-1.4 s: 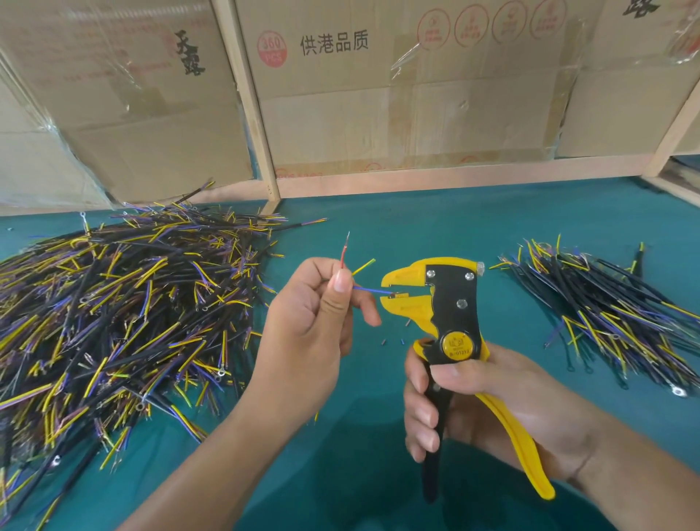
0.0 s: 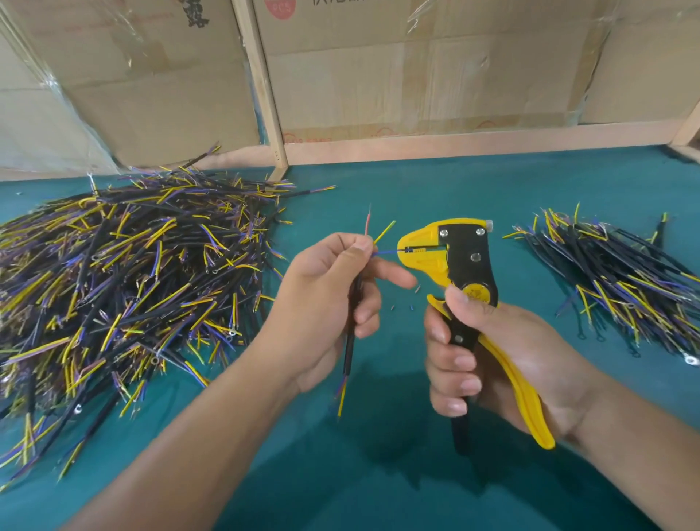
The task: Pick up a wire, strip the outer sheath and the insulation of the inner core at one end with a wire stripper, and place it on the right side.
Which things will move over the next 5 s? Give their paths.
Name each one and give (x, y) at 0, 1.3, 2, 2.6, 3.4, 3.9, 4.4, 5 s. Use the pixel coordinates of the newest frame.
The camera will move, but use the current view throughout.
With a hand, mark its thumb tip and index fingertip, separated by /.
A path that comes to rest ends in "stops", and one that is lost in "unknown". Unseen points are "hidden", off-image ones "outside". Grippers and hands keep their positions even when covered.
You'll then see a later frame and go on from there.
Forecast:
yellow and black wire stripper: (474, 298) (472, 286) (476, 298) (473, 315) (523, 252) (465, 306) (444, 333) (436, 345)
black sheathed wire with colored cores: (352, 312) (341, 285) (334, 294) (332, 292) (266, 291) (286, 295) (332, 294) (343, 289)
left hand: (364, 242)/(366, 260) (355, 246)/(355, 261) (369, 291)/(364, 300) (373, 283)/(379, 295) (319, 270)/(304, 293) (325, 256)/(330, 269) (327, 230)/(318, 237) (318, 234)/(314, 242)
right hand: (442, 295)/(440, 344) (447, 290)/(447, 333) (447, 306)/(420, 334) (449, 318)/(419, 366) (515, 234)/(479, 286) (426, 333)/(449, 320) (411, 365)/(426, 322) (413, 370)/(414, 314)

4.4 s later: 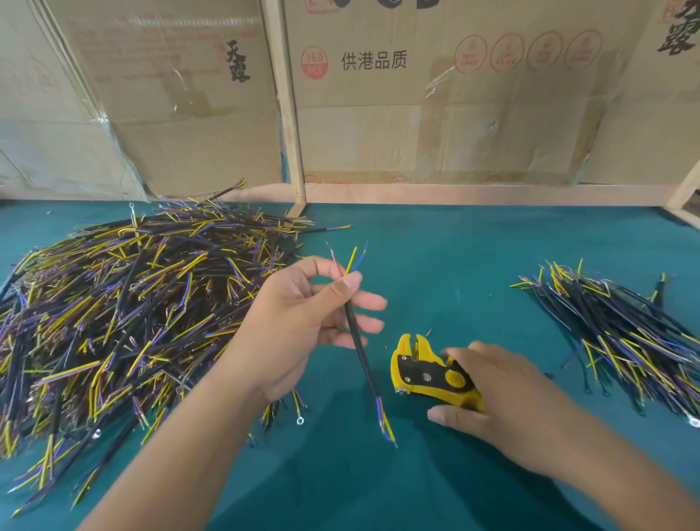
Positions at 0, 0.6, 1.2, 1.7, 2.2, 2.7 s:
black sheathed wire with colored cores: (357, 337) (364, 331) (394, 339) (434, 329) (442, 326) (561, 310)
left hand: (356, 278)/(346, 283) (343, 278)/(339, 285) (373, 281)/(366, 288) (405, 305)/(411, 296) (410, 309)/(420, 302) (365, 297)/(376, 294)
right hand: (425, 410)/(438, 366) (427, 415)/(426, 357) (411, 385)/(406, 394) (447, 356)/(436, 368) (465, 350)/(473, 356) (576, 323)/(592, 337)

